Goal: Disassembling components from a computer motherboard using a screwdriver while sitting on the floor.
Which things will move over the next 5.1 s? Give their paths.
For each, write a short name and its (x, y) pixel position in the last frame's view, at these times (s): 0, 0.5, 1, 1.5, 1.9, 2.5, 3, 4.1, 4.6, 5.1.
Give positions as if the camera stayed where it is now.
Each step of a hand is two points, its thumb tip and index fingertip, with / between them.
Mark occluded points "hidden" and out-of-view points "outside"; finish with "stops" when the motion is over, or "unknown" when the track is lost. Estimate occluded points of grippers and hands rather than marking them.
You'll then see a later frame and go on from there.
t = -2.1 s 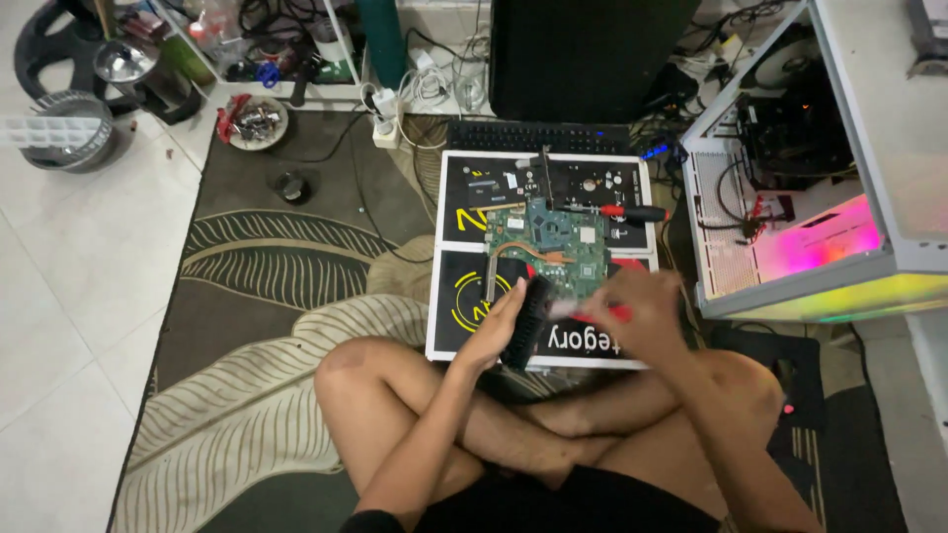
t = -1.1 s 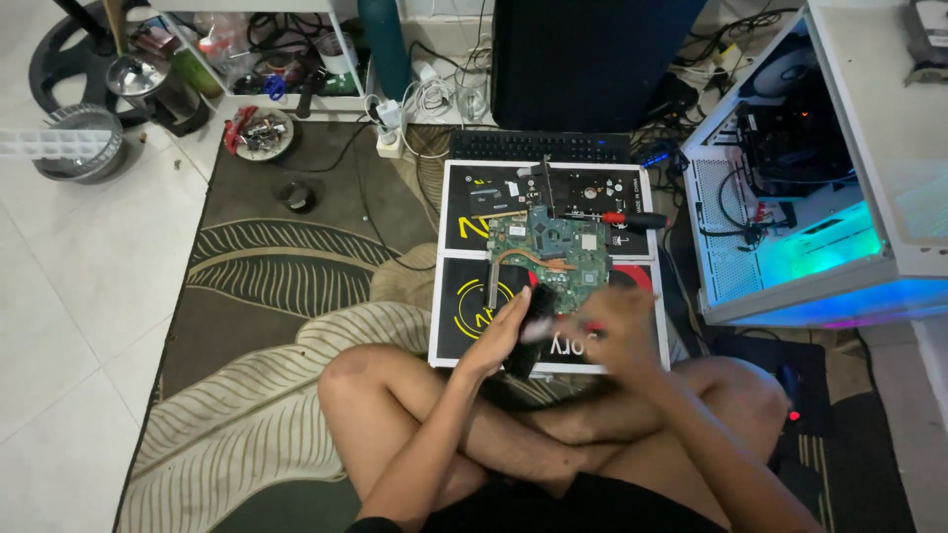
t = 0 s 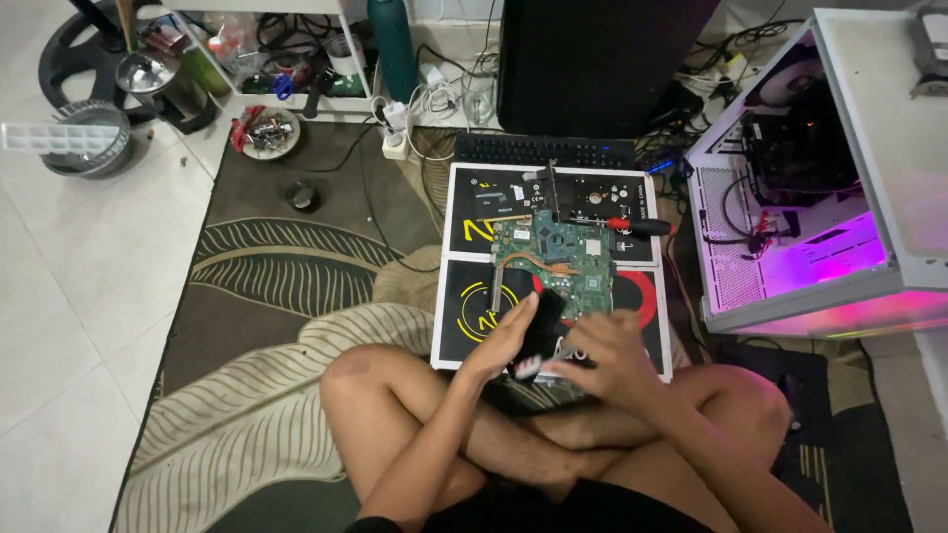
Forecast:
red and white toothbrush: (564, 357) (569, 339) (594, 312) (575, 339) (608, 299) (615, 293) (596, 305) (583, 335) (610, 306) (573, 369)
right hand: (546, 350)/(578, 347) (553, 334)/(582, 331) (570, 323)/(598, 315) (554, 342)/(583, 335) (581, 308)/(614, 307) (601, 294)/(636, 289) (575, 306)/(606, 300) (561, 340)/(591, 336) (590, 309)/(618, 305) (549, 366)/(581, 355)

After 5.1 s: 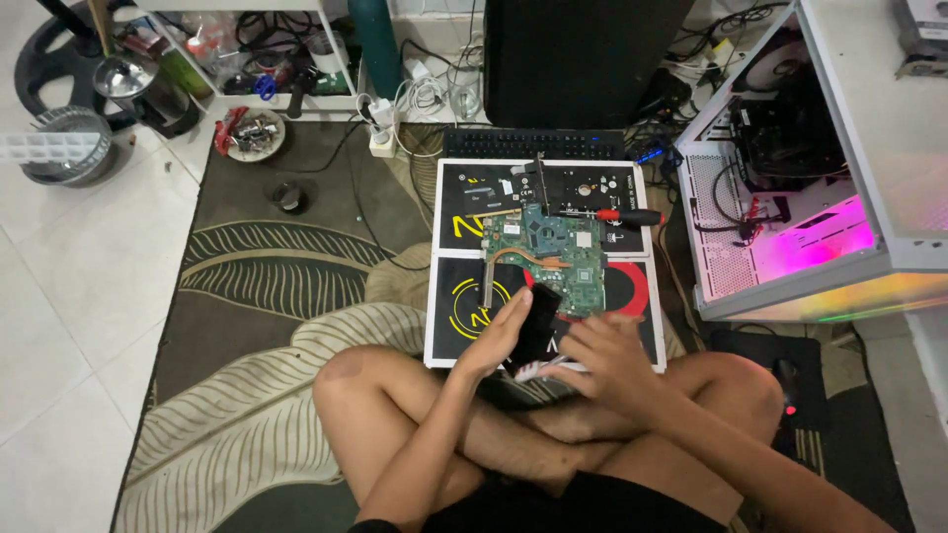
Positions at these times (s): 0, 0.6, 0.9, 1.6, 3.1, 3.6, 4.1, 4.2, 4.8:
black finned heatsink: (535, 329) (536, 324) (538, 326) (531, 311) stops
red and white toothbrush: (563, 364) (567, 342) (567, 337) (611, 282) (607, 292) stops
left hand: (527, 297)/(529, 292) (533, 292)/(528, 287) (534, 293)/(527, 286) (522, 283)/(531, 281) (516, 274)/(541, 294) (516, 274)/(544, 296) (516, 278)/(540, 296) (516, 278)/(541, 296) (515, 273)/(548, 299)
right hand: (539, 362)/(570, 349) (561, 336)/(581, 317) (549, 329)/(581, 316) (592, 282)/(618, 279) (588, 288)/(600, 288) stops

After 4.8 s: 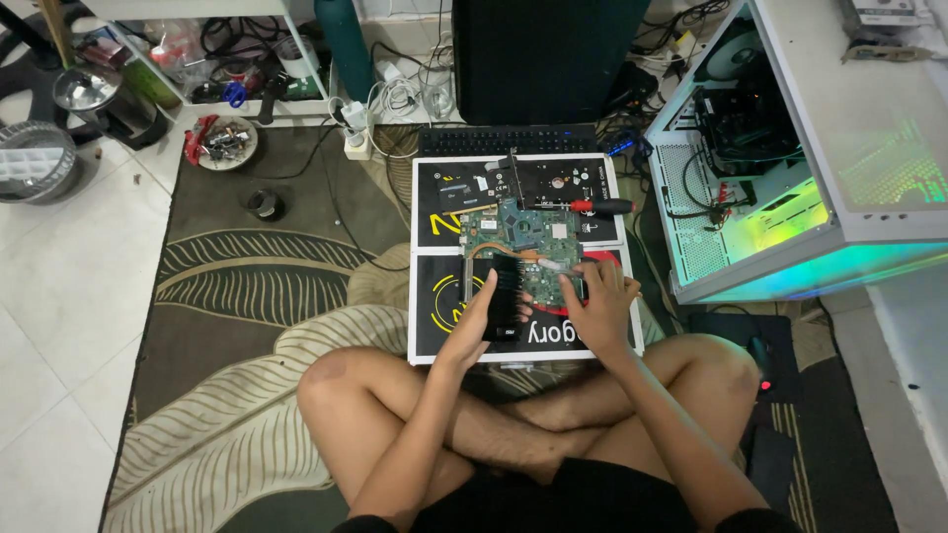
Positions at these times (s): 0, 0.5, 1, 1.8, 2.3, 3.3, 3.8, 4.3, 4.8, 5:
black finned heatsink: (504, 299) (507, 302) (514, 310) (516, 308) (509, 319) stops
red and white toothbrush: (581, 278) (580, 285) (563, 320) (534, 334) (555, 294) (533, 331) (542, 331) (577, 304) (563, 292) (537, 328)
left hand: (491, 265)/(525, 289) (494, 270)/(521, 286) (497, 279)/(506, 272) (499, 282)/(509, 274) (459, 278)/(513, 267) (456, 279)/(505, 267) (474, 278)/(518, 266) (492, 277)/(524, 268) (463, 282)/(515, 273) (463, 278)/(520, 269)
right hand: (559, 277)/(575, 275) (567, 278)/(573, 286) (540, 318)/(560, 313) (525, 325)/(540, 317) (527, 301)/(559, 293) (510, 324)/(542, 314) (523, 324)/(554, 317) (542, 308)/(573, 301) (535, 308)/(565, 302) (515, 328)/(547, 318)

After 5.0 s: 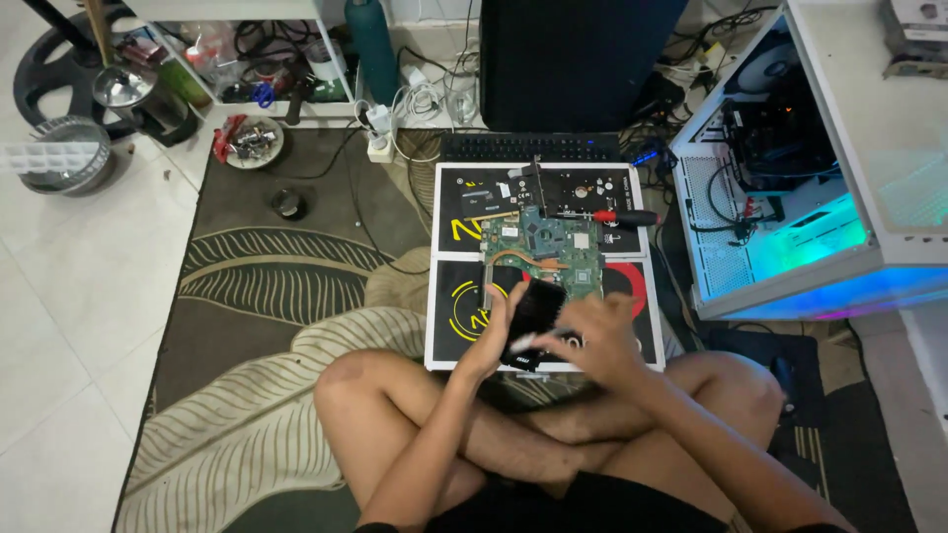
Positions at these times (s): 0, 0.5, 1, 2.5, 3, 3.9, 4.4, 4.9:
red and white toothbrush: (557, 335) (618, 272) (585, 352) (629, 346) (619, 348) (584, 336) (563, 343) (581, 352)
left hand: (486, 282)/(542, 275) (529, 311)/(535, 282) (568, 339)/(564, 305) (570, 347)/(563, 295) (550, 322)/(549, 311) (513, 287)/(543, 290) (515, 280)/(549, 287) (507, 281)/(549, 286)
right hand: (535, 334)/(568, 325) (598, 271)/(620, 279) (588, 373)/(583, 348) (630, 361)/(626, 342) (627, 366)/(609, 350) (571, 339)/(598, 337) (550, 342)/(578, 340) (570, 355)/(596, 352)

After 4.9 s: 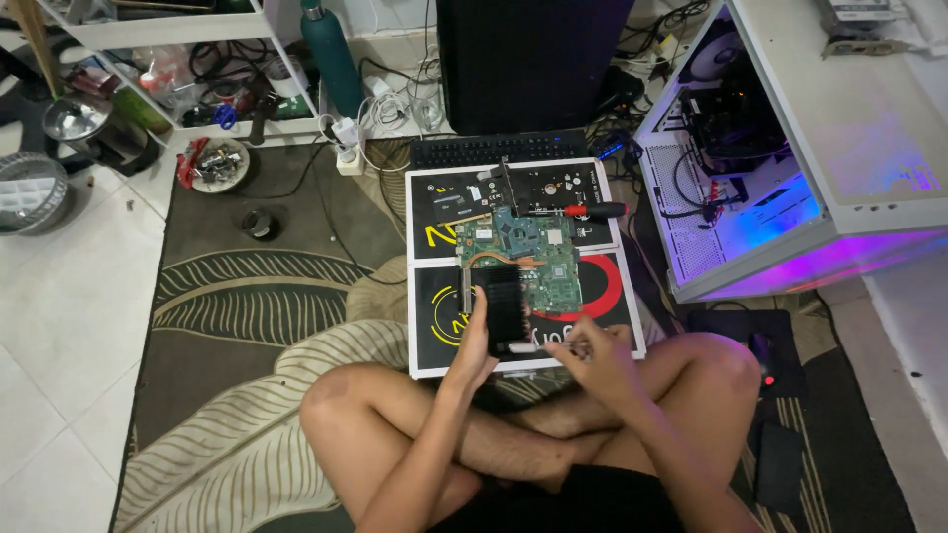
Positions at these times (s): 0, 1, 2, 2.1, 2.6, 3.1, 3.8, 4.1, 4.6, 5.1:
black finned heatsink: (504, 309) (502, 309) (501, 310) (508, 314) (510, 317) (503, 316) (503, 316) (516, 325) (512, 321) (523, 332)
red and white toothbrush: (557, 348) (562, 336) (587, 322) (573, 320) (570, 323) (560, 320) (575, 314) (551, 308) (582, 300) (563, 314)
left hand: (477, 285)/(519, 286) (481, 284)/(515, 286) (476, 283)/(512, 293) (488, 284)/(515, 292) (488, 284)/(511, 290) (486, 286)/(515, 290) (485, 291)/(509, 291) (501, 286)/(513, 292) (496, 288)/(514, 296) (512, 280)/(518, 294)
right hand: (546, 351)/(571, 347) (550, 337)/(576, 333) (573, 322)/(598, 325) (561, 324)/(588, 324) (556, 325)/(583, 325) (547, 324)/(576, 323) (563, 314)/(589, 320) (542, 308)/(573, 314) (571, 299)/(598, 307) (553, 316)/(580, 316)

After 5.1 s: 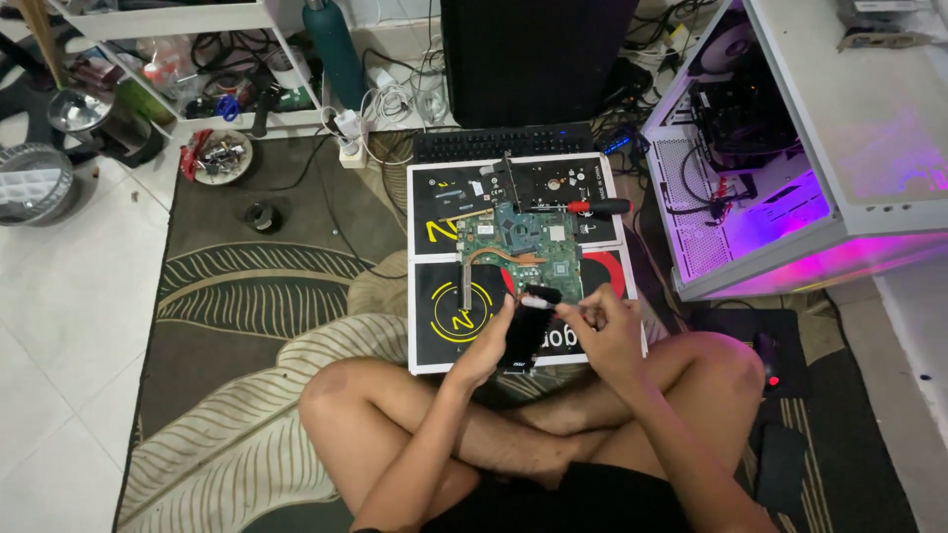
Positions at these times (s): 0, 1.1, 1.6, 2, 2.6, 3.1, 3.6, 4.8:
black finned heatsink: (527, 327) (518, 319) (516, 315) (517, 317) (519, 317) (518, 314) (522, 322) (503, 314)
red and white toothbrush: (569, 309) (558, 334) (548, 358) (564, 310) (563, 306) (538, 349) (565, 293) (573, 296)
left hand: (518, 274)/(523, 288) (504, 286)/(526, 295) (497, 286)/(520, 296) (503, 288)/(523, 299) (506, 286)/(518, 295) (504, 288)/(517, 297) (508, 284)/(517, 289) (492, 288)/(510, 282)
right hand: (558, 311)/(586, 312) (546, 334)/(573, 323) (544, 350)/(567, 339) (552, 325)/(574, 313) (554, 316)/(569, 313) (525, 341)/(552, 326) (547, 301)/(578, 293) (580, 297)/(575, 301)

